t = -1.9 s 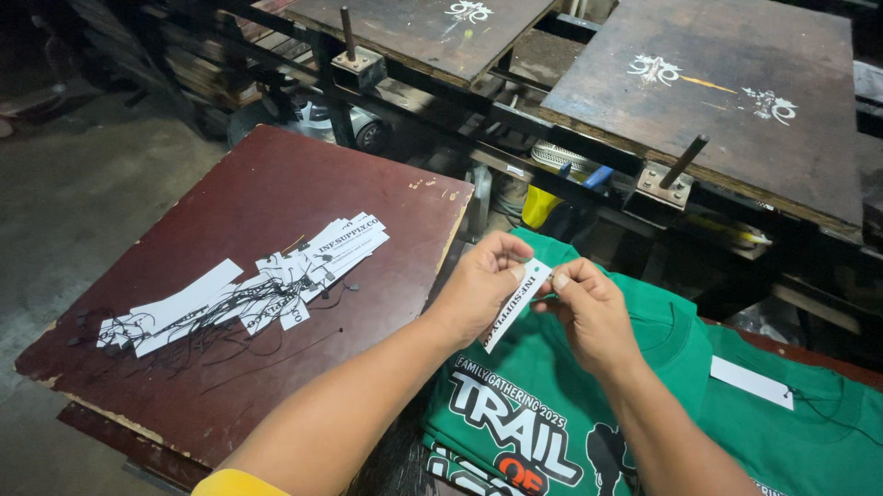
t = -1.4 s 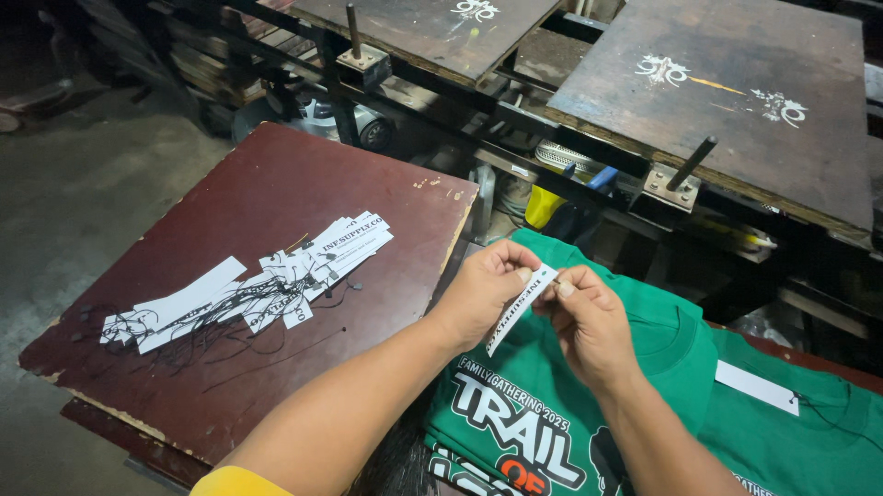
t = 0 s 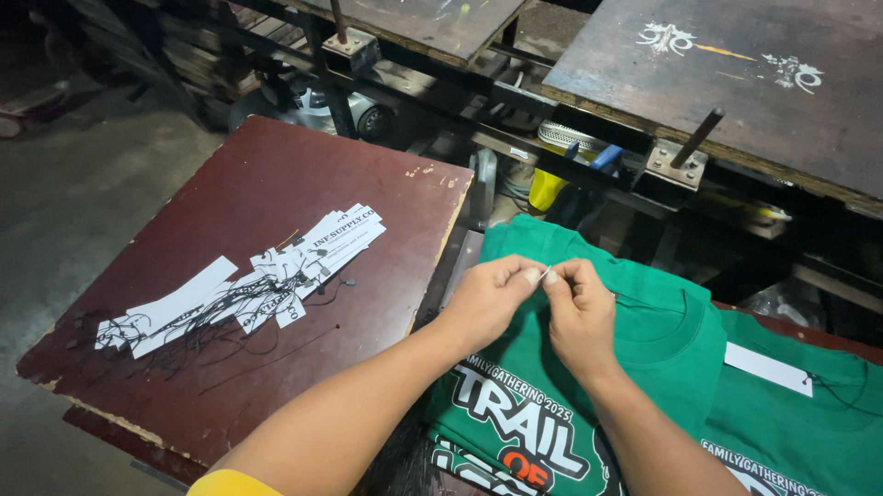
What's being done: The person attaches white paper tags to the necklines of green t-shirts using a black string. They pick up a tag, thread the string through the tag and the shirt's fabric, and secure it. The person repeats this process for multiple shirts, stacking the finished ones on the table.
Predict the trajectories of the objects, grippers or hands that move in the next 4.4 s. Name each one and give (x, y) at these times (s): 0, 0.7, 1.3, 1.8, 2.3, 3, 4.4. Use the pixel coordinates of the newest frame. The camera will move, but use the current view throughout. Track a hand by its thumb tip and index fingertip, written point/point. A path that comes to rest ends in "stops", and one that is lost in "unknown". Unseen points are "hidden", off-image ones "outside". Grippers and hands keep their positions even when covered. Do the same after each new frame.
white paper tag with black string: hidden (528, 273) (522, 308) (508, 312) stops
left hand: (533, 274)/(545, 271) (528, 261)/(518, 265) (520, 236)/(521, 246) (630, 304)/(613, 319) (609, 315)/(612, 320) (585, 271)/(585, 271) (616, 310)/(606, 297)
right hand: (554, 273)/(549, 281) (577, 272)/(572, 244) (639, 277)/(632, 255) (619, 322)/(622, 307) (634, 322)/(636, 321) (671, 305)/(674, 293) (621, 314)/(615, 316)

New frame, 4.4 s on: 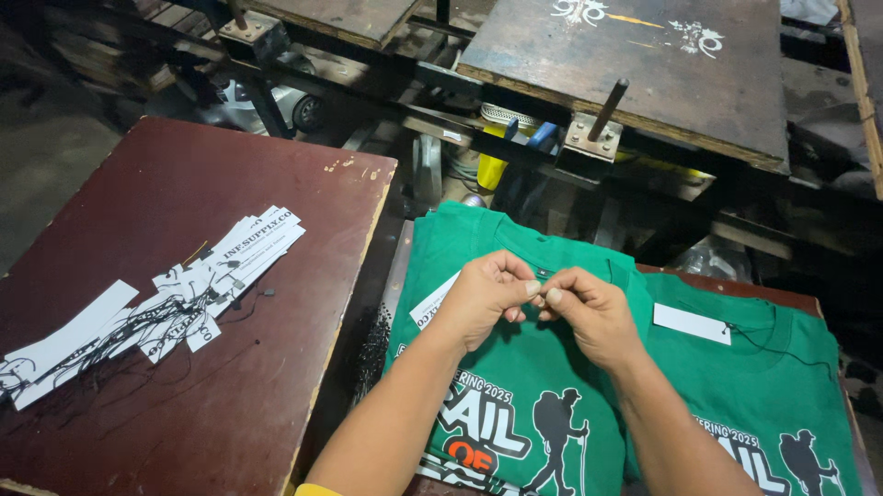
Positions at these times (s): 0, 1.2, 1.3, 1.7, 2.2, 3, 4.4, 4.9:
left hand: (540, 289)/(531, 276) (522, 247)/(518, 251) (523, 249)/(519, 254) (534, 264)/(525, 267) (531, 260)/(523, 263) (531, 252)/(526, 256) (539, 255)/(538, 259) (538, 255)/(538, 259)
right hand: (547, 291)/(542, 294) (554, 274)/(559, 266) (553, 264)/(568, 267) (565, 257)/(573, 266) (550, 274)/(556, 266) (559, 264)/(562, 271) stops

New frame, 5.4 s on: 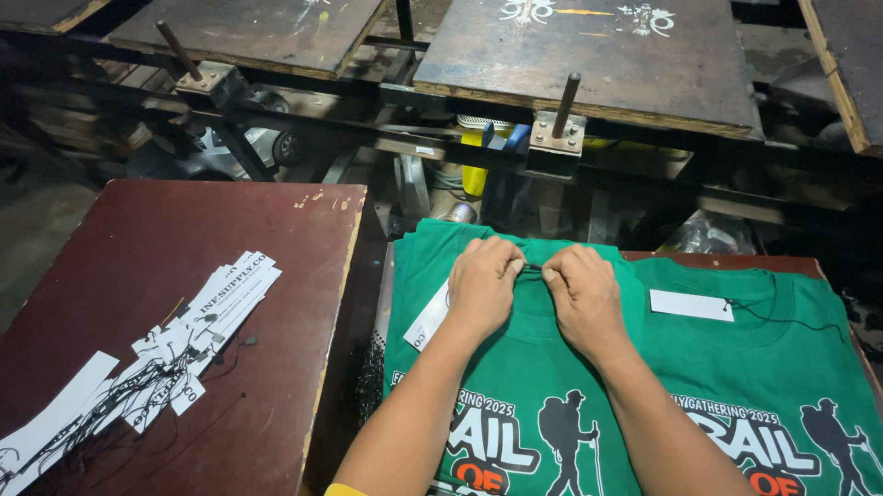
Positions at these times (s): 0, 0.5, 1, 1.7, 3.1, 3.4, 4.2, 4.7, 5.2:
white paper tag with black string: (430, 317) (430, 317) (430, 317) (430, 317) (430, 317) (430, 317) (413, 324) (458, 318) (497, 312)
left hand: (519, 261)/(520, 265) (525, 266)/(524, 267) (526, 264)/(531, 265) (522, 260)/(520, 264) (536, 266)/(530, 263) (530, 263)/(525, 266) (528, 254)/(526, 240) (551, 244)/(548, 244) (550, 254)/(550, 248)
right hand: (543, 267)/(547, 276) (542, 268)/(545, 275) (542, 267)/(547, 276) (543, 267)/(546, 276) (565, 263)/(565, 272) (549, 276)/(549, 268) (649, 283)/(643, 287) (686, 313)/(680, 319) (696, 318)/(690, 324)

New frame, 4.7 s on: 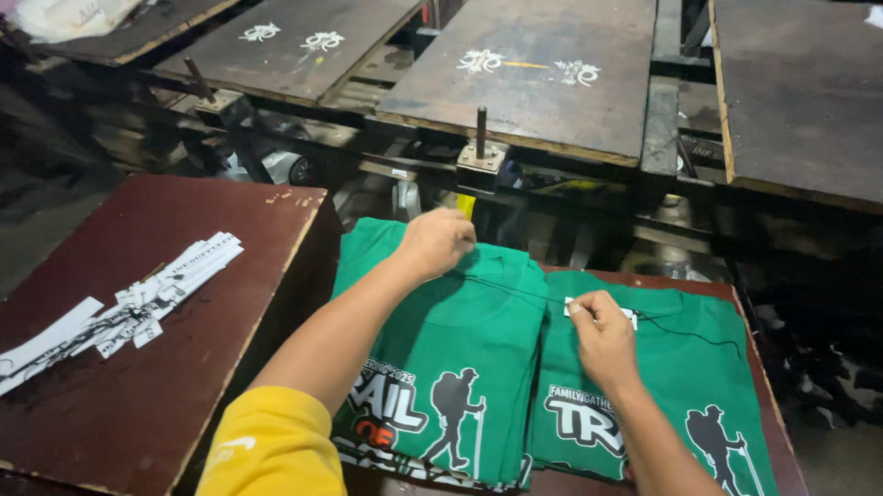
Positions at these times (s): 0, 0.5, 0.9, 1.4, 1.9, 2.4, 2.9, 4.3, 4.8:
white paper tag with black string: (383, 298) (421, 298) (428, 300) (437, 303) (437, 303) (427, 299) (426, 299) (636, 308) (648, 333)
folded green printed t-shirt: (433, 347) (433, 347) (433, 347) (433, 347) (428, 343) (413, 336) (415, 334) (642, 351) (651, 370)
left hand: (472, 244)/(469, 244) (469, 252)/(471, 247) (475, 283)/(466, 264) (466, 478)/(477, 427) (466, 470)/(484, 417) (416, 390)/(440, 353) (433, 425)/(449, 383) (597, 436)/(625, 401) (628, 462)/(645, 424)
right hand: (576, 307)/(572, 313) (587, 315)/(582, 319) (591, 318)/(585, 313) (544, 357)/(543, 347) (536, 355)/(539, 330) (543, 355)/(552, 318) (529, 315)/(548, 288) (732, 318)/(756, 282) (729, 347)/(740, 316)

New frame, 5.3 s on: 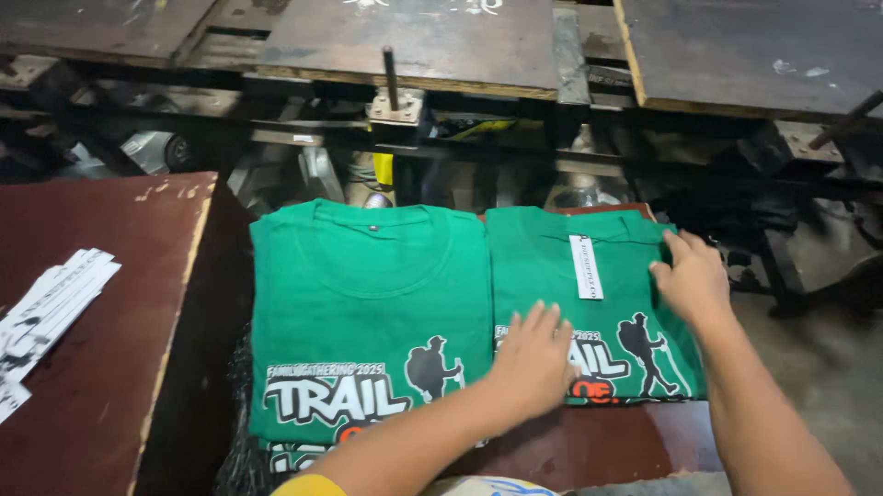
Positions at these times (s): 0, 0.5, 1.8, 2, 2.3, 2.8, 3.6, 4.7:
white paper tag with black string: hidden hidden (43, 293) (55, 294) (66, 299) (72, 323) (261, 235) (475, 289)
left hand: (579, 369)/(567, 322) (342, 295)/(325, 252) outside outside outside (30, 312)/(17, 297) (170, 278)/(175, 280) (346, 287)/(351, 271)
right hand: (655, 263)/(668, 232) (457, 260)/(446, 221) (58, 298)/(19, 246) (77, 282)/(47, 265) (77, 277)/(47, 253) (38, 312)/(31, 309) (252, 236)/(247, 228) (376, 290)/(364, 263)

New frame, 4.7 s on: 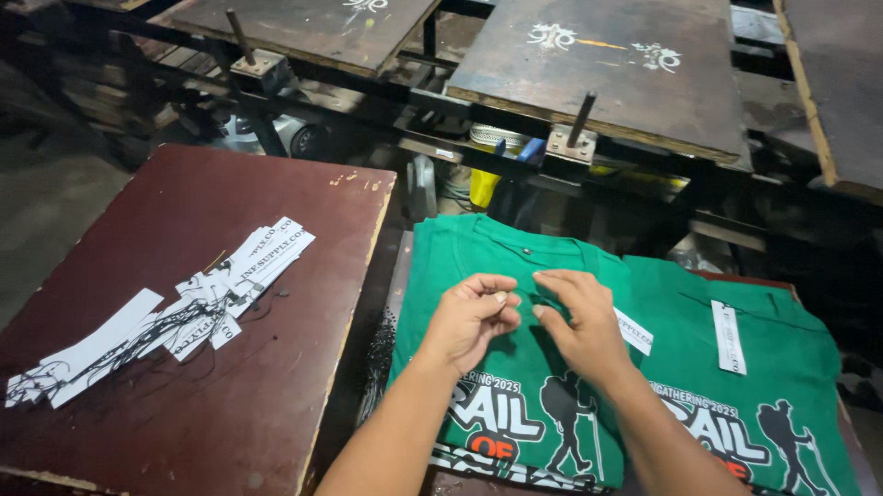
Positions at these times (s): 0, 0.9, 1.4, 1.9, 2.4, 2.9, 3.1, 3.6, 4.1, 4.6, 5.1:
white paper tag with black string: (628, 329) (591, 320) (590, 320) (576, 327) (564, 328) (555, 322) stops
left hand: (507, 299)/(512, 284) (492, 302)/(502, 275) (481, 302)/(490, 276) (465, 308)/(463, 304) (509, 285)/(508, 286) (502, 230)/(500, 233) (501, 235)/(499, 239) (521, 247)/(513, 255) (519, 242)/(514, 252) (512, 242)/(508, 244) (512, 240)/(508, 243)
right hand: (537, 308)/(534, 280) (499, 307)/(491, 307) (493, 301)/(489, 298) (473, 301)/(474, 309) (514, 285)/(518, 289) (526, 248)/(525, 242) (525, 253)/(526, 249) (529, 238)/(536, 245) stops

